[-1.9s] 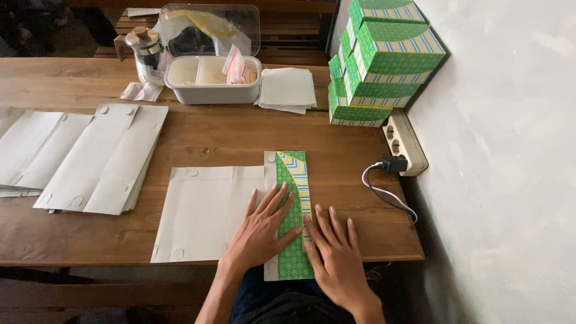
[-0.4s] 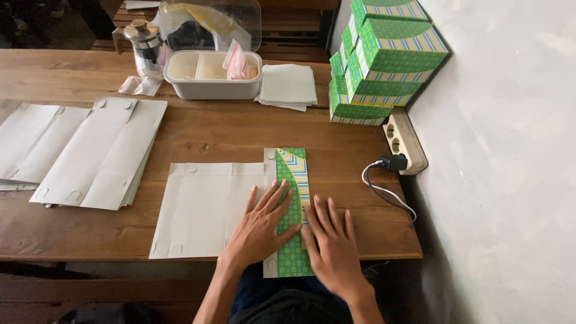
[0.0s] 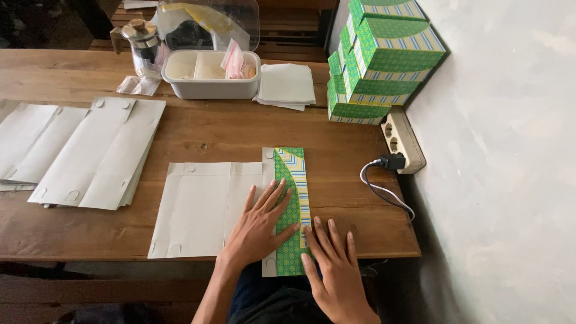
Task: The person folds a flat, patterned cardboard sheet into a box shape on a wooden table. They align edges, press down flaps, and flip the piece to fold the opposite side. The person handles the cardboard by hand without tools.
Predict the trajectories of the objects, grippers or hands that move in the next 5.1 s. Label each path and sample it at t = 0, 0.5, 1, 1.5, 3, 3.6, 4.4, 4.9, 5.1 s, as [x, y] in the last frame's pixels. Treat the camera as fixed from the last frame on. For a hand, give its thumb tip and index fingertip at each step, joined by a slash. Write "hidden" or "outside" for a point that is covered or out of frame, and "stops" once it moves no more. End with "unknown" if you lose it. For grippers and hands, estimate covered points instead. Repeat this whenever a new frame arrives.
green patterned cardboard box blank: [236, 211] [236, 211] [235, 211] [236, 213] [267, 216] [232, 217] [262, 214] [264, 204] [263, 202]
left hand: [300, 226]/[291, 189] [299, 226]/[292, 189] [299, 227]/[291, 189] [250, 216]/[250, 197] [166, 261]/[173, 250] [91, 181]/[59, 164] [219, 193]/[204, 161] [308, 231]/[300, 190] [309, 228]/[301, 187]
right hand: [303, 257]/[305, 225] [302, 212]/[302, 187] [300, 209]/[300, 184] [308, 233]/[288, 214] [349, 226]/[350, 223] [361, 203]/[371, 200] [338, 193]/[338, 191] [357, 189]/[341, 186] [361, 196]/[338, 189]

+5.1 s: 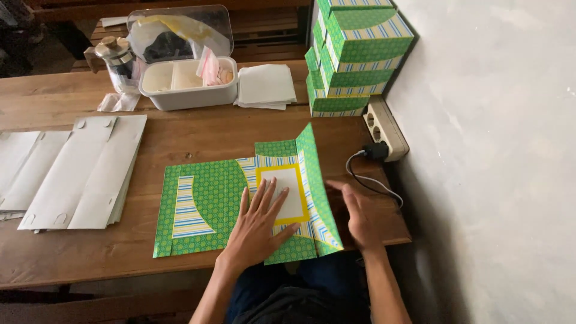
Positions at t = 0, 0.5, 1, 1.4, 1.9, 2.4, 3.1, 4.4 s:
green patterned cardboard box blank: [248, 205] [237, 204] stops
right hand: [344, 188]/[323, 184] [308, 244]/[299, 217] [302, 233]/[299, 205] [297, 187]/[294, 170] [298, 197]/[295, 177] [306, 245]/[302, 215] [296, 183]/[296, 167] [297, 211]/[297, 189]

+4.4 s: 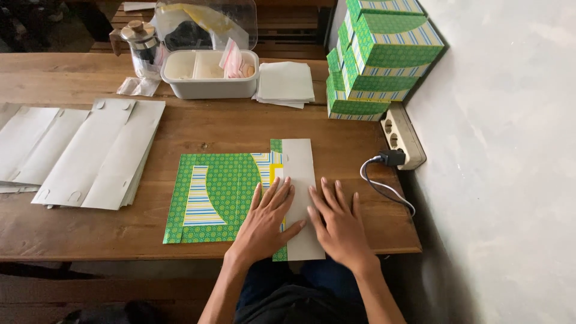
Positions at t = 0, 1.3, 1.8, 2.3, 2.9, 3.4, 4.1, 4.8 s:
green patterned cardboard box blank: [247, 198] [247, 199] [247, 198] [248, 199] [246, 198] [245, 198] [262, 196] [264, 191]
left hand: [305, 223]/[295, 188] [304, 223]/[294, 187] [305, 224]/[294, 187] [306, 225]/[294, 190] [303, 218]/[288, 177] [288, 205]/[274, 169] [261, 253]/[274, 239] [214, 222]/[229, 206]
right hand: [308, 211]/[310, 188] [311, 241]/[312, 212] [310, 207]/[310, 184] [308, 191]/[310, 172] [316, 231]/[309, 215] [311, 215]/[283, 203] [346, 196]/[337, 191] [346, 214]/[350, 204]

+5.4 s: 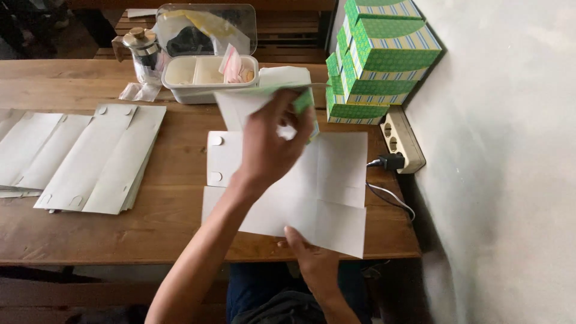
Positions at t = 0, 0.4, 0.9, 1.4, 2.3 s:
green patterned cardboard box blank: [286, 176] [289, 186] [294, 183] [294, 176] [287, 190]
left hand: [309, 112]/[308, 112] [321, 149]/[312, 147] [300, 261]/[308, 225] [301, 232]/[307, 223] [311, 271]/[306, 234]
right hand: [289, 231]/[297, 223] [293, 238]/[299, 228] [342, 237]/[336, 236] [362, 225]/[345, 243] [345, 248]/[344, 243]

